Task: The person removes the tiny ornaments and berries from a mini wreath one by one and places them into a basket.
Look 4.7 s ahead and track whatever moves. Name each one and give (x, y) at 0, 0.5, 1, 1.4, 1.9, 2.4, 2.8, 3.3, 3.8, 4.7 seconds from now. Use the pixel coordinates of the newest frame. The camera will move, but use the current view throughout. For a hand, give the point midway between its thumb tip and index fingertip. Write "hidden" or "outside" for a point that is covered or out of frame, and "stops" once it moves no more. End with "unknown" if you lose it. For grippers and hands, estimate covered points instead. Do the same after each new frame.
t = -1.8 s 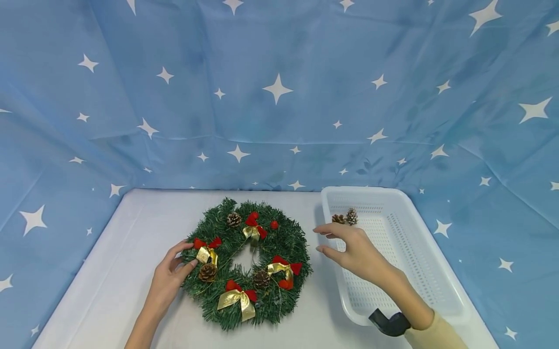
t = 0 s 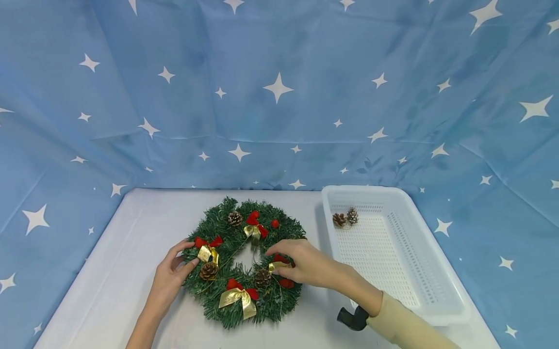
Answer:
small brown pine cone: (262, 278) (262, 278) (263, 276) (262, 276) (263, 272) (269, 266) (277, 258) (289, 246) (308, 232) (333, 223)
right hand: (272, 265) (263, 274) (261, 281) (261, 281) (263, 276) (269, 270) (279, 260) (293, 248) (312, 233) (340, 222)

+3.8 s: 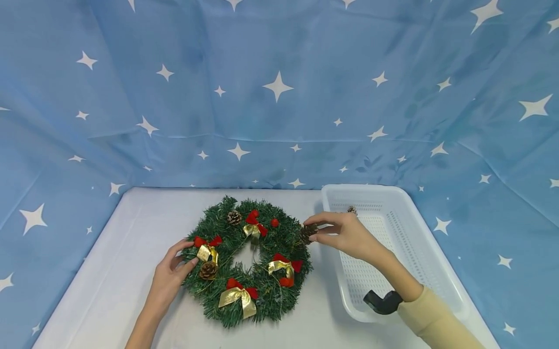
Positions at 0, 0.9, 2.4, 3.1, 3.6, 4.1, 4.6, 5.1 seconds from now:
small brown pine cone: (308, 232) (333, 222) (338, 224) stops
right hand: (312, 233) (340, 221) (346, 223) (341, 226) (340, 228) (343, 223) (343, 221) (341, 215)

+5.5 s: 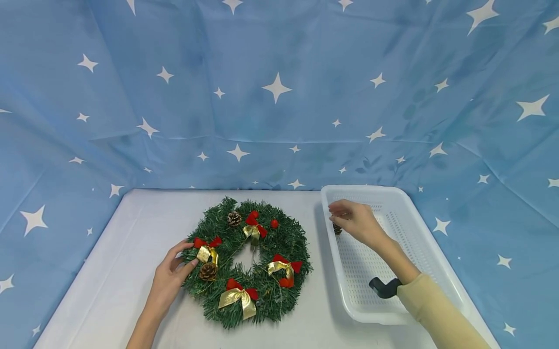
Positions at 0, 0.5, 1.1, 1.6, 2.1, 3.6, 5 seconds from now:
right hand: (334, 214) (327, 211) (315, 211) (300, 211) (282, 208) (241, 217) (233, 218)

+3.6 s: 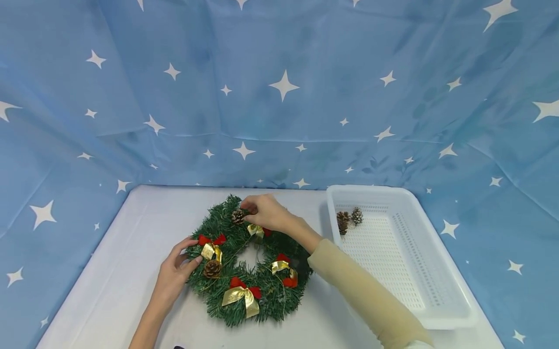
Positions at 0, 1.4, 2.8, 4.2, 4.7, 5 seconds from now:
white-tipped pine cone: (238, 216) (240, 212) (266, 207) (315, 202) (338, 204) (348, 210)
right hand: (246, 215) (238, 216) (267, 208) (319, 199) (344, 201) (355, 206)

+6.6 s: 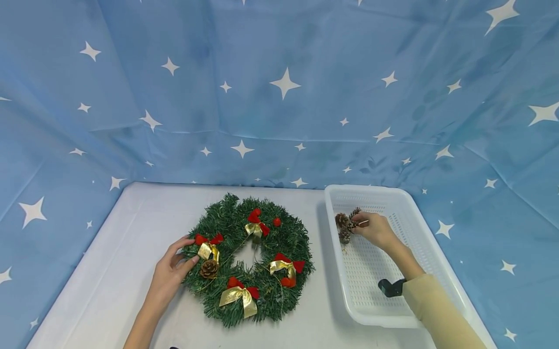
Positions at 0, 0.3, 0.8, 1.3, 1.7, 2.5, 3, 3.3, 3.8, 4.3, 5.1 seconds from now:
right hand: (357, 225) (357, 225) (359, 224) (357, 221) (356, 218) (344, 218) (332, 221) (321, 224) (300, 227) (286, 230) (262, 238)

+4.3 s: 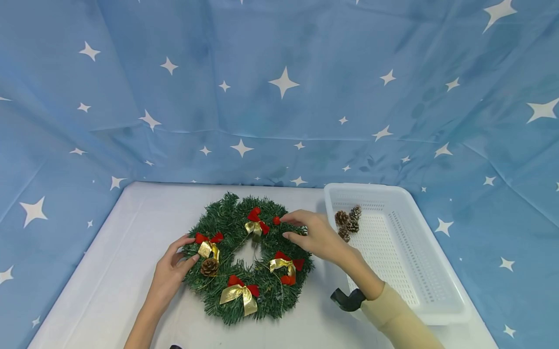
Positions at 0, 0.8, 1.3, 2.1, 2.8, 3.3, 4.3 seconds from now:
golden-brown pine cone: (210, 267) (210, 267) (210, 267) (210, 267) (210, 267) (210, 267) (220, 255)
right hand: (286, 229) (261, 237) (244, 244) (220, 261) (208, 270) (207, 272) (218, 258)

